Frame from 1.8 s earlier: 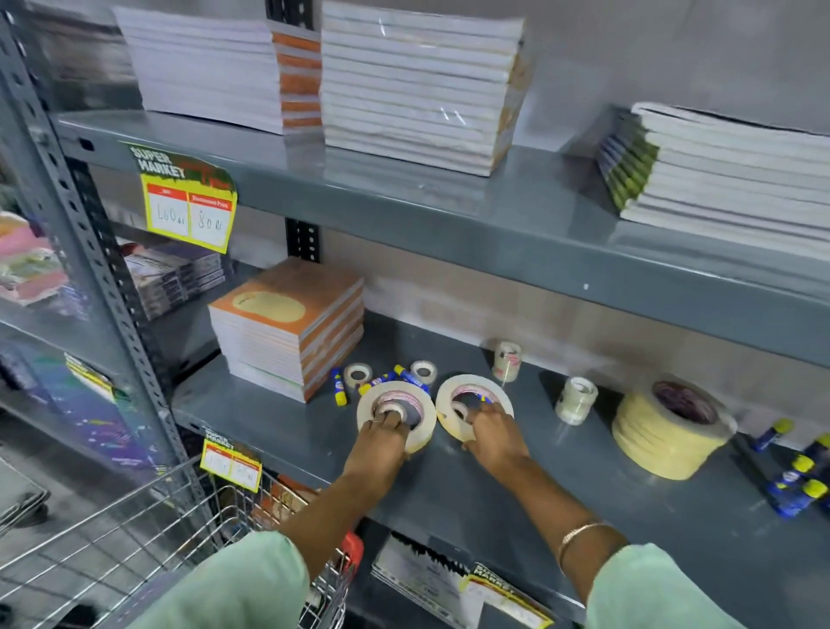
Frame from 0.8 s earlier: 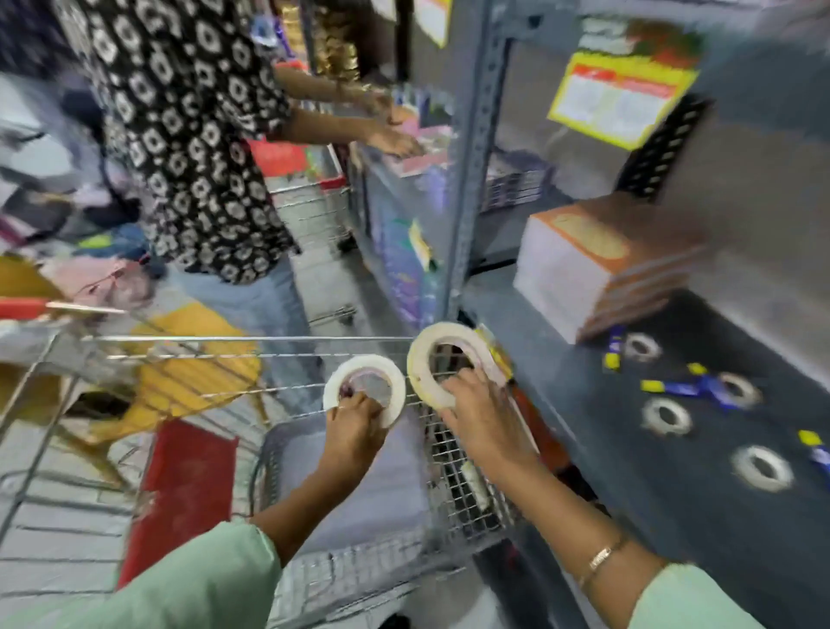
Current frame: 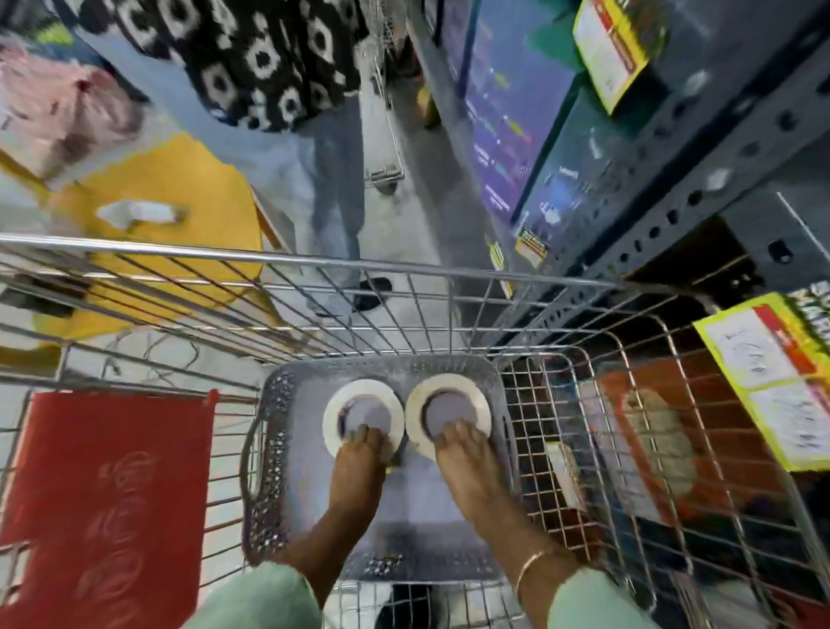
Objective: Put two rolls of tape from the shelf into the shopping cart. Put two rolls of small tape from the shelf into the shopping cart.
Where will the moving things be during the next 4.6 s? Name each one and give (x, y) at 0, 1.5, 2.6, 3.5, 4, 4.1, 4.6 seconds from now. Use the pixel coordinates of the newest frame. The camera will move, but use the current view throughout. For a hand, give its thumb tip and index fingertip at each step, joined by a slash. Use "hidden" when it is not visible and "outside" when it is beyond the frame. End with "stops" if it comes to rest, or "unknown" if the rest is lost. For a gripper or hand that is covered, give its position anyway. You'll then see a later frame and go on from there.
left hand: (373, 476)/(379, 459) outside outside outside outside outside outside
right hand: (450, 513)/(450, 485) outside outside unknown

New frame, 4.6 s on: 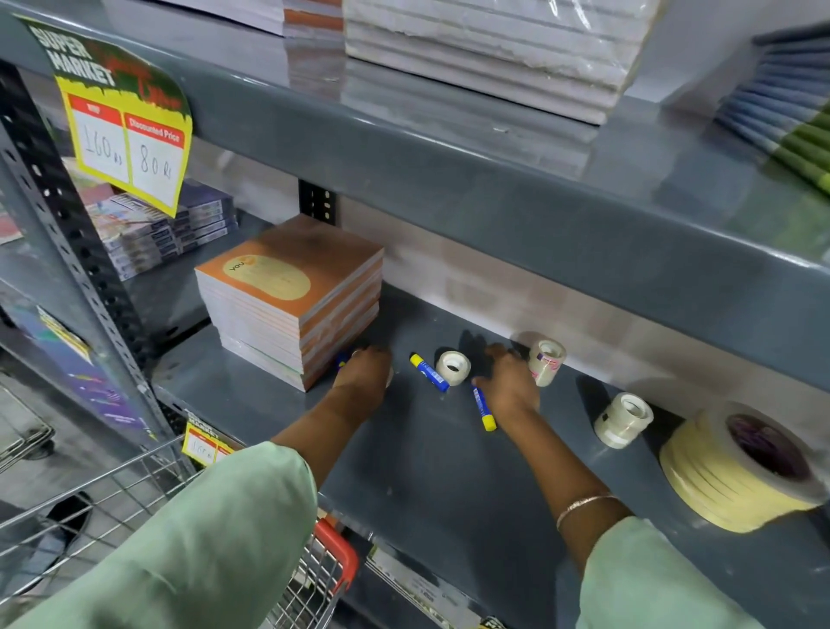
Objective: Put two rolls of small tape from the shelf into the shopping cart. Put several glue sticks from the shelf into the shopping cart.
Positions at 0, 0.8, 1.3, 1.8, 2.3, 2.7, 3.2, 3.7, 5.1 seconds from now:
small clear tape roll: (388, 376) (330, 401) outside outside outside hidden hidden hidden outside
small clear tape roll: (453, 367) (387, 358) (153, 628) outside outside hidden hidden hidden outside
blue glue stick with yellow cap: (484, 407) (484, 407) (484, 407) (484, 407) (484, 407) (484, 407) (489, 422) (439, 425) hidden
blue glue stick with yellow cap: (515, 389) (515, 389) (515, 389) (515, 389) (515, 389) (515, 389) (508, 384) (459, 379) outside
left hand: (377, 373)/(381, 362) (331, 418)/(332, 373) outside outside outside (242, 497)/(240, 479) (473, 433)/(484, 435) (414, 425)/(418, 418) outside
right hand: (480, 379)/(488, 345) (391, 379)/(385, 342) outside/(136, 593) outside outside (313, 460)/(299, 447) (528, 380)/(524, 381) (464, 396)/(460, 386) outside

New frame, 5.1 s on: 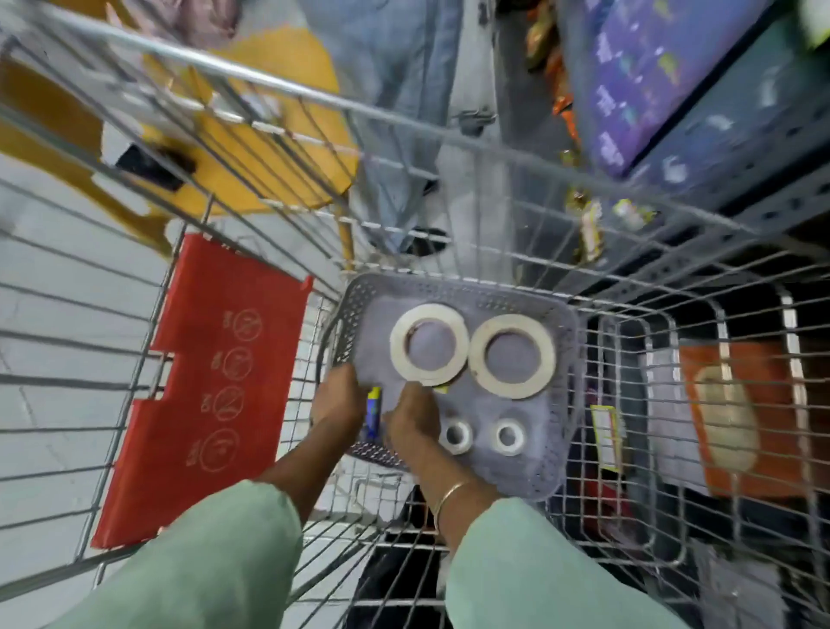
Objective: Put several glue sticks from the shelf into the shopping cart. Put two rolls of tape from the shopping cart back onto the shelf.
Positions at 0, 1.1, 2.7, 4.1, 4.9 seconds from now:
large masking tape roll: (429, 345) (429, 345) (429, 345) outside hidden
large masking tape roll: (511, 355) (511, 355) (511, 355) outside hidden
blue glue stick with yellow cap: hidden outside (393, 402) hidden hidden
left hand: (367, 379)/(358, 383) outside (367, 410)/(368, 412) (804, 521)/(814, 471) unknown
right hand: (408, 395)/(406, 394) outside (395, 406)/(399, 400) outside unknown

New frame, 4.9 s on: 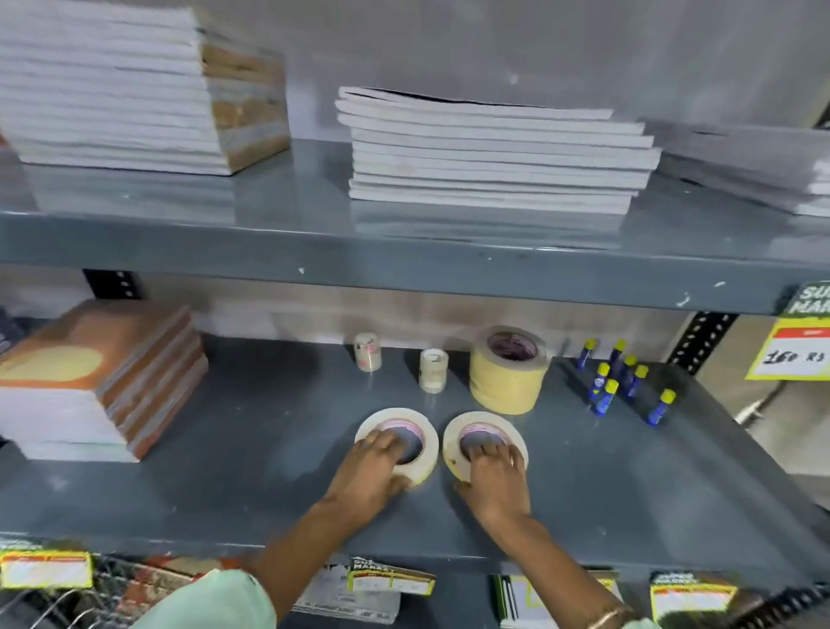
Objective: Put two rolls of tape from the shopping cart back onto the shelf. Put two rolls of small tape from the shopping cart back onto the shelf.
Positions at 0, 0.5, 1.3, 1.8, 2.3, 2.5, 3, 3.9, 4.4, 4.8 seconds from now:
large masking tape roll: (397, 445) (388, 448) (453, 372) (501, 348) hidden hidden hidden hidden hidden hidden
large masking tape roll: (484, 445) (437, 420) (457, 352) (503, 330) hidden hidden hidden hidden hidden (511, 333)
small clear tape roll: outside outside outside outside outside outside hidden hidden outside (191, 478)
small clear tape roll: outside outside outside outside outside outside outside outside outside (248, 446)
left hand: (406, 468)/(406, 431) (340, 437)/(323, 406) (339, 437)/(322, 406) (339, 433)/(321, 407) outside outside outside outside outside (186, 491)/(183, 463)
right hand: (461, 470)/(468, 436) (416, 450)/(419, 425) (448, 386)/(451, 354) (486, 360)/(500, 329) (66, 569)/(52, 557) outside outside outside outside (248, 466)/(241, 433)

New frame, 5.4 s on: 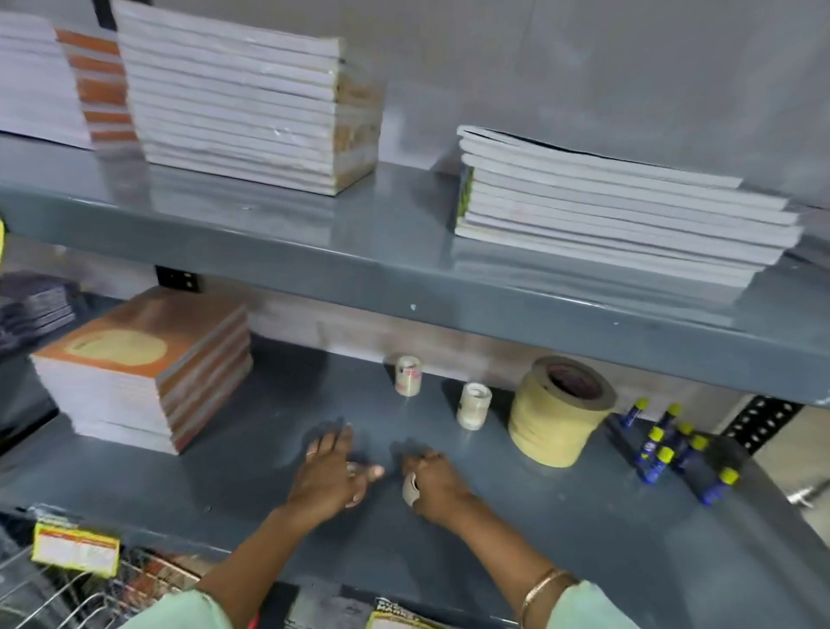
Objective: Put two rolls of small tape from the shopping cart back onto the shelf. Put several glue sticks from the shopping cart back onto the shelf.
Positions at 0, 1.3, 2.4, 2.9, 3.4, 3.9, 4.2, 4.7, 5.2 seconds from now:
small clear tape roll: (354, 484) (349, 485) (397, 357) hidden hidden hidden hidden hidden hidden
small clear tape roll: (412, 489) (473, 392) stops
left hand: (375, 468)/(349, 424) (318, 460)/(303, 426) (314, 459)/(302, 421) (315, 459)/(303, 421) (320, 459)/(303, 427) outside outside outside outside
right hand: (417, 491)/(405, 456) (415, 390)/(420, 350) (392, 336)/(386, 323) unknown

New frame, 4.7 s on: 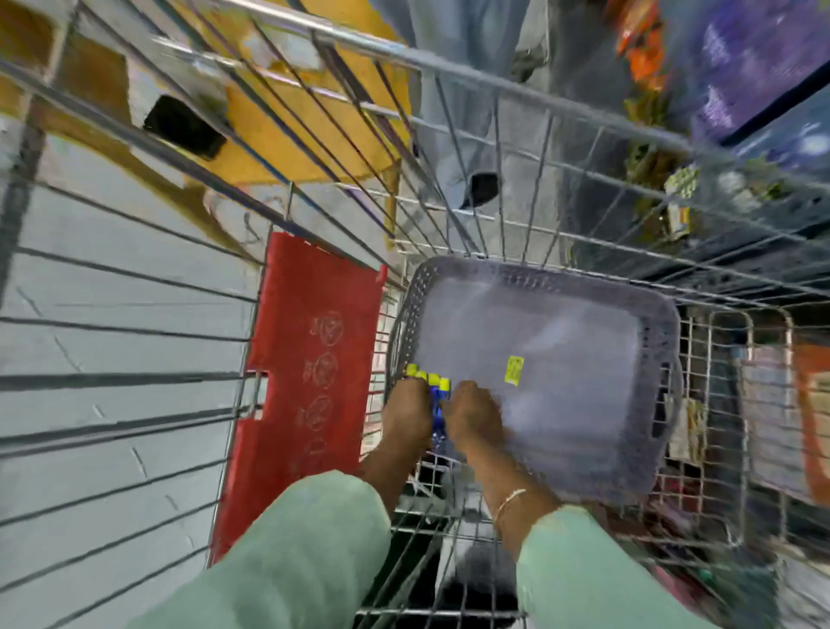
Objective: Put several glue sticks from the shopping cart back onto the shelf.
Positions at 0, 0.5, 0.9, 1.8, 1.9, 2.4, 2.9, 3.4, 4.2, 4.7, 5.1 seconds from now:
blue glue stick with yellow cap: (411, 371) (411, 371) hidden hidden hidden hidden hidden hidden hidden (513, 357) outside
blue glue stick with yellow cap: (421, 377) (421, 377) (421, 377) (421, 377) (421, 377) (421, 377) (421, 377) (421, 377) (423, 387) (573, 359) outside
blue glue stick with yellow cap: (444, 393) (528, 357) outside hidden hidden hidden hidden hidden hidden hidden hidden
blue glue stick with yellow cap: (433, 386) (488, 369) outside hidden hidden hidden hidden hidden hidden hidden hidden
left hand: (423, 392)/(426, 400) (492, 382)/(480, 384) outside unknown
right hand: (456, 396)/(459, 395) (518, 365)/(527, 374) outside unknown

